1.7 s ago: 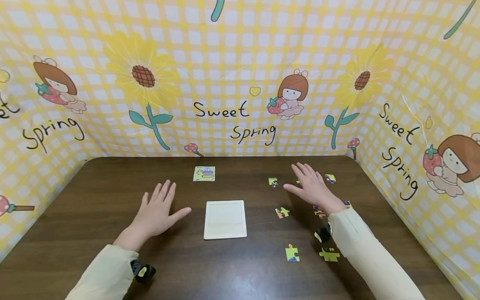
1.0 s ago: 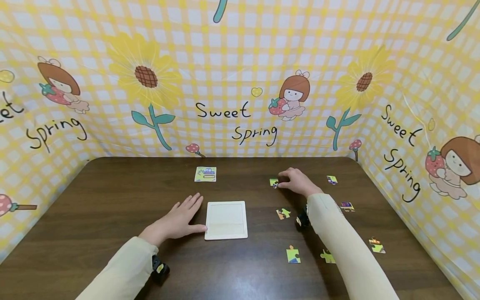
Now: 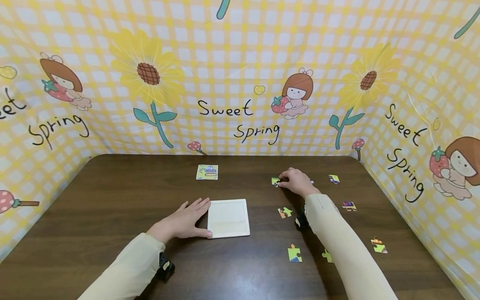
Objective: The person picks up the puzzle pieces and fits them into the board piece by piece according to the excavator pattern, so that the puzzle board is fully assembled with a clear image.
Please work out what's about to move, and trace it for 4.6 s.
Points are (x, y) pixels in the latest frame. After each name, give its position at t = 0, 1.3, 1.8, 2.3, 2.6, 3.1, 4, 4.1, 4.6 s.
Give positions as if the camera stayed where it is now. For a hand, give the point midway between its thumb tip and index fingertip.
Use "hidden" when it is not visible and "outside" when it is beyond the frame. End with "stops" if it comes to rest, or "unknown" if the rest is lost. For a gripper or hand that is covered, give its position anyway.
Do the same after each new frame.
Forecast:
green corner puzzle piece with excavator arm: (276, 181) (228, 199) (218, 208) stops
right hand: (270, 181) (224, 198) (215, 207) (213, 208) (213, 208) (234, 191) (293, 177) (294, 177) (300, 182)

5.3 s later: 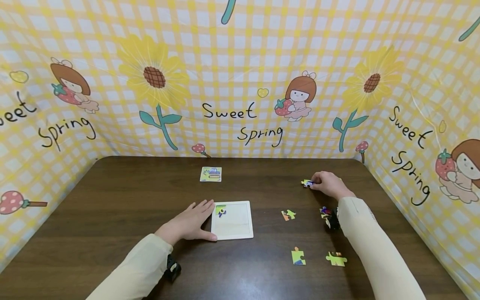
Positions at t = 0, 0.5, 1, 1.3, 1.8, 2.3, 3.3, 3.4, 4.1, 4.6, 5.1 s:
puzzle piece with blue cab window: (307, 183) (291, 182) (260, 191) (242, 200) (231, 208) stops
right hand: (302, 184) (285, 183) (256, 192) (238, 201) (228, 207) (226, 209) (225, 210) (225, 210) (265, 186) (315, 176) (327, 183)

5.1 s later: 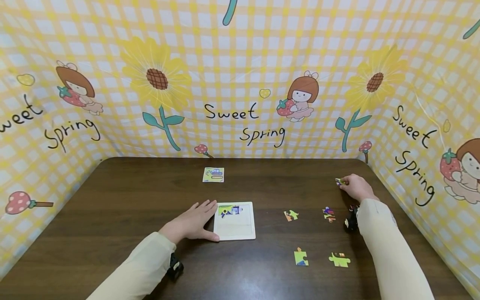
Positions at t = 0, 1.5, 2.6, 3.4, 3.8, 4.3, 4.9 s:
green corner puzzle piece with cab edge: (341, 182) (298, 183) (247, 208) stops
right hand: (330, 183) (288, 184) (235, 209) stops

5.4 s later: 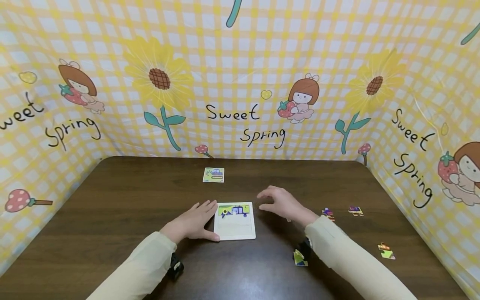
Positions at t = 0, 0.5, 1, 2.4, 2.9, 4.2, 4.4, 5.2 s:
green puzzle piece with orange bucket: (290, 216) (290, 216) (291, 217) (229, 217) (224, 220) stops
right hand: (250, 202) (279, 210) (285, 216) (227, 216) (222, 219) (216, 222) (220, 218) (276, 203)

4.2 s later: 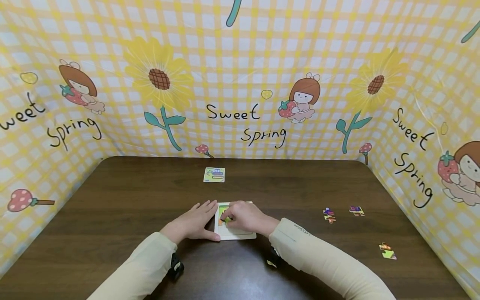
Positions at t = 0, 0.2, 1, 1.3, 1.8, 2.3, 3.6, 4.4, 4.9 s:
purple and orange puzzle piece: hidden hidden hidden hidden (329, 216) (330, 216) (269, 209) (236, 219) (235, 219)
right hand: (217, 222) (221, 218) (276, 203) (300, 204) (322, 216) (324, 217) (266, 210) (233, 218) (231, 218)

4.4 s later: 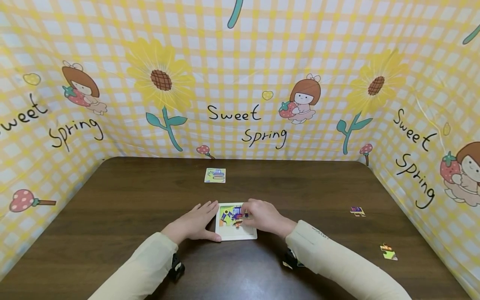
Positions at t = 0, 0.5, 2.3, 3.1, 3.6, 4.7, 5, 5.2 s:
right hand: (235, 218) (233, 218) (229, 220) (229, 220) (248, 210) (345, 204) (351, 209) (351, 210)

